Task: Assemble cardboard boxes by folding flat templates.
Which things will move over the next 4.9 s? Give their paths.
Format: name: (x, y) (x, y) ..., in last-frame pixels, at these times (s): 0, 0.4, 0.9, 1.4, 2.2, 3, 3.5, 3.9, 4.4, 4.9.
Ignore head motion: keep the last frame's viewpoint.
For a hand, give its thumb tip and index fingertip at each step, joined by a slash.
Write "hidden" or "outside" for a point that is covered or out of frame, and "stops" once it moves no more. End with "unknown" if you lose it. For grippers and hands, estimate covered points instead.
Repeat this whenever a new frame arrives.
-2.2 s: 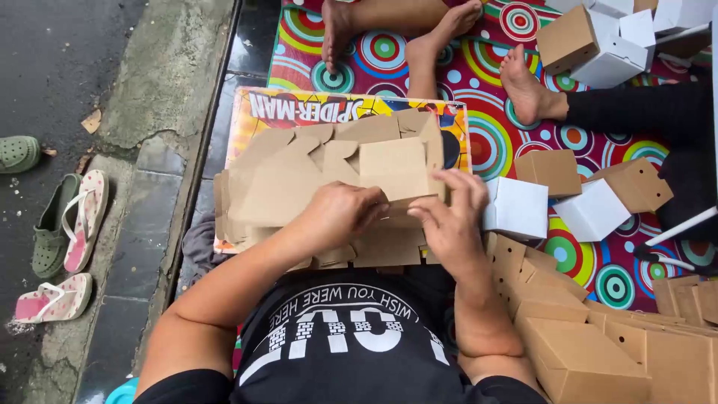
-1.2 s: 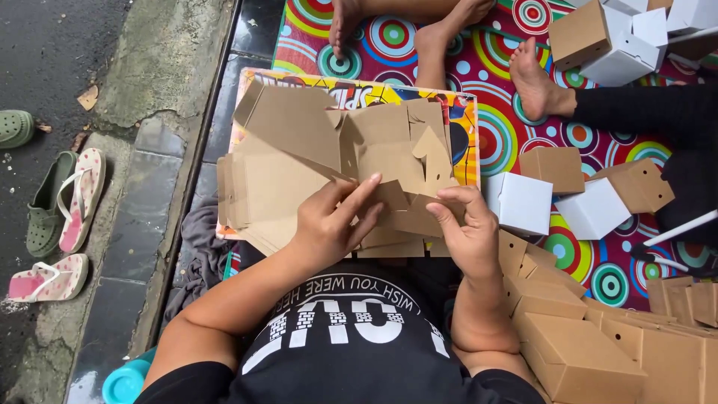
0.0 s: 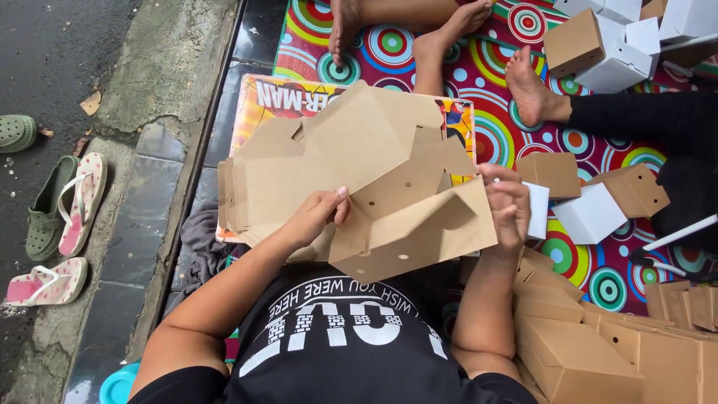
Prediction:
brown cardboard box template: (398, 196) (373, 200) (366, 198) (371, 188) (370, 192) (380, 193) (376, 192) (377, 191) (395, 166) (352, 169)
left hand: (348, 189)/(343, 224) (371, 224)/(360, 225) (354, 273)/(361, 245) (342, 203)/(325, 220) (350, 188)/(345, 203) (328, 189)/(327, 202) (344, 200)/(330, 185) (357, 206)/(352, 180) (306, 193)/(325, 177) (284, 187)/(335, 175)
right hand: (516, 208)/(494, 187) (391, 237)/(411, 170) (383, 243)/(396, 234) (433, 181)/(451, 168) (417, 187)/(425, 181) (373, 247)/(386, 185) (365, 244)/(372, 186) (363, 245)/(369, 191) (379, 221)/(408, 190) (468, 218)/(487, 202)

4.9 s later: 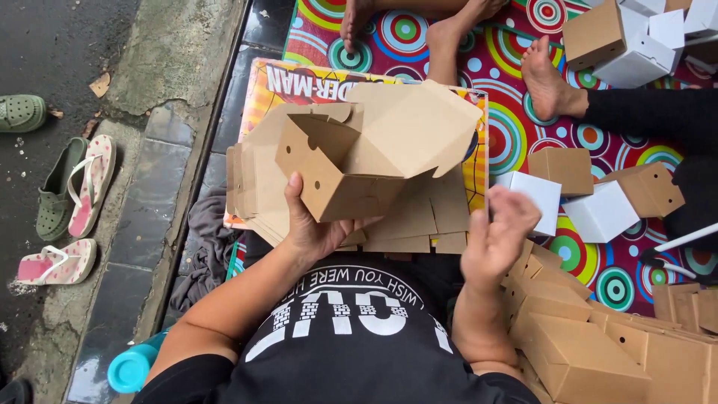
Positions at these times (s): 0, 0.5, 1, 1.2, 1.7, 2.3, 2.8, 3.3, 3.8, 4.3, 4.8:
brown cardboard box template: (365, 157) (387, 166) (376, 171) (365, 178) (379, 189) (390, 206) (382, 205) (387, 209) (374, 217) (398, 192) (402, 186)
left hand: (295, 172)/(346, 163) (321, 175)/(367, 183) (333, 181)/(377, 189) (336, 180)/(375, 184) (378, 255)/(341, 155) (372, 261)/(374, 182) (381, 259)/(359, 176) (384, 264)/(365, 189) (354, 262)/(356, 160) (389, 228)/(372, 172) (385, 246)/(358, 167)
right hand: (482, 211)/(503, 196) (433, 200)/(479, 157) (389, 213)/(401, 192) (383, 227)/(412, 191) (420, 222)/(417, 181) (419, 198)/(433, 179) (433, 198)/(407, 195) (410, 212)/(402, 199) (406, 282)/(405, 187) (393, 230)/(434, 162) (391, 229)/(430, 163)

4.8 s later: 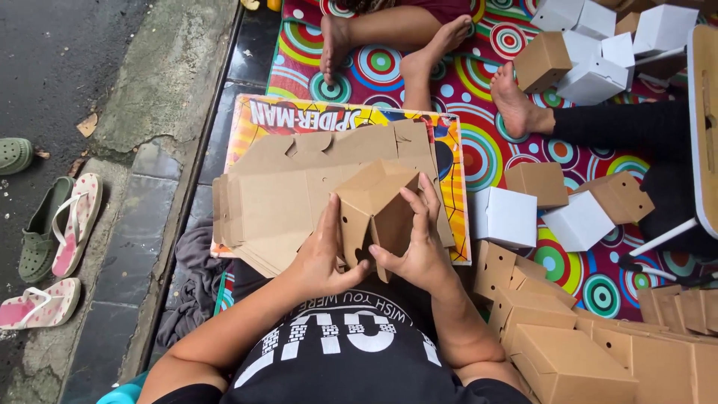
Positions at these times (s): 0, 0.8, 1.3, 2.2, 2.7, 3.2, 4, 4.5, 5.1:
brown cardboard box template: (320, 185) (320, 185) (320, 185) (327, 195) (327, 198) (335, 205) (338, 207) (340, 203) (348, 208)
left hand: (366, 268)/(334, 194) (377, 274)/(339, 198) (336, 265)/(330, 187) (358, 270)/(360, 230) (365, 259)/(372, 227) (372, 262)/(371, 239) (359, 247)/(367, 241) (371, 281)/(381, 233) (364, 222)/(361, 228)
right hand: (369, 252)/(401, 187) (361, 228)/(413, 178) (395, 225)/(420, 176) (400, 181)/(414, 188) (421, 193)/(424, 186) (439, 222)/(442, 211) (435, 233)/(436, 217) (449, 218)/(447, 205) (450, 214)/(447, 213)

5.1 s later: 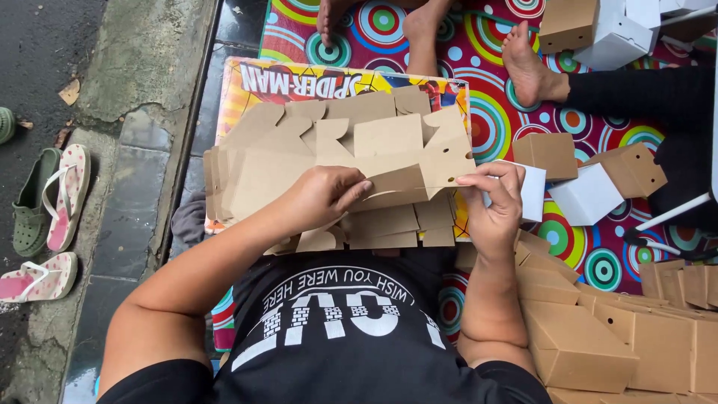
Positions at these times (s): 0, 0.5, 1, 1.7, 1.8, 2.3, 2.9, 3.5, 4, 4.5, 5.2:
brown cardboard box template: (353, 168) (342, 167) (350, 163) (363, 155) (363, 152) (375, 161) (394, 189) (395, 187) (394, 189) (392, 197) (382, 194)
left hand: (368, 188)/(364, 195) (377, 197)/(369, 203) (343, 254)/(340, 225) (376, 183)/(371, 149) (379, 182)/(375, 152) (379, 209)/(377, 199) (360, 200)/(357, 225) (359, 210)/(371, 206) (351, 250)/(351, 219) (344, 222)/(335, 230) (352, 217)/(342, 225)
right hand: (459, 180)/(455, 178) (396, 198)/(403, 196) (472, 178)/(495, 170) (431, 188)/(444, 180) (429, 189)/(443, 181) (404, 198)/(413, 194) (488, 264)/(444, 196) (396, 217)/(426, 172) (369, 213)/(368, 196) (429, 190)/(437, 167) (371, 254)/(358, 212)

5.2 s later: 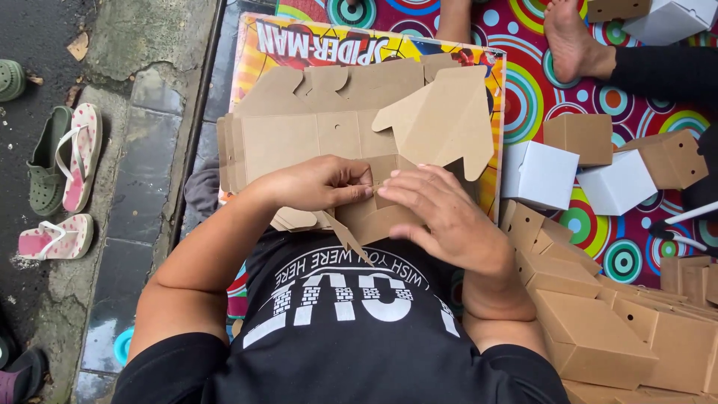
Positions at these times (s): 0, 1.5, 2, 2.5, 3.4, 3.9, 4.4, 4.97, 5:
brown cardboard box template: (404, 168) (403, 141) (370, 122) (386, 130) (368, 135) (357, 166) (369, 158) (380, 172) (380, 172)
left hand: (369, 191)/(358, 199) (314, 154)/(363, 142) (290, 144)/(342, 137) (314, 151)/(364, 155) (314, 152)/(369, 160) (341, 186)/(336, 138) (377, 218)/(349, 142) (376, 226)/(355, 162) (375, 226)/(355, 162)
right hand: (388, 233)/(377, 187) (386, 201)/(414, 158) (456, 184)/(517, 157) (429, 175)/(452, 147) (399, 176)/(396, 160) (440, 239)/(408, 187) (383, 159)/(365, 147) (396, 178)/(385, 176) (392, 180)/(386, 177)

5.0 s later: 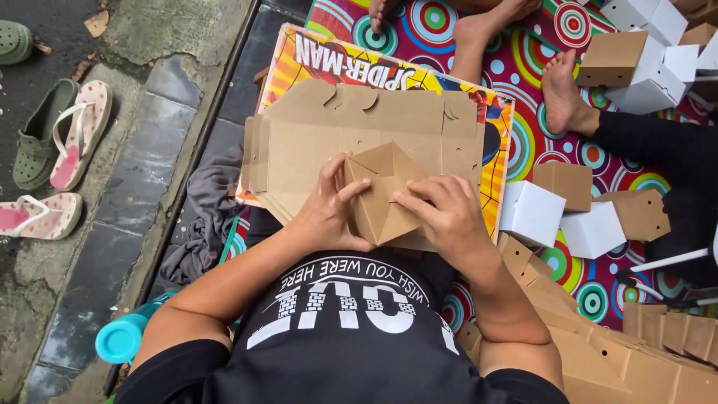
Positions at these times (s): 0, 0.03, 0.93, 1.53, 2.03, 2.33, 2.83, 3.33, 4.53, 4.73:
brown cardboard box template: (384, 193) (384, 193) (383, 178) (392, 176) (395, 184) (389, 213) (588, 37) hidden hidden hidden
brown cardboard box template: (353, 137) (353, 137) (353, 137) (353, 137) (353, 137) (353, 137) (392, 164) (397, 162) (402, 151) (416, 158)
left hand: (377, 244)/(370, 180) (377, 244)/(370, 181) (382, 223)/(358, 155) (371, 228)/(366, 147) (371, 227)/(370, 152) (360, 219)/(385, 177) (369, 233)/(378, 194) (369, 238)/(375, 201) (397, 179)/(393, 179) (397, 171)/(403, 167)
right hand: (408, 201)/(397, 198) (403, 203)/(397, 199) (377, 212)/(425, 150) (380, 213)/(442, 151) (421, 193)/(461, 154) (425, 227)/(421, 183) (469, 152)/(475, 138) (460, 137)/(471, 129) (432, 181)/(442, 179) (444, 181)/(456, 172)

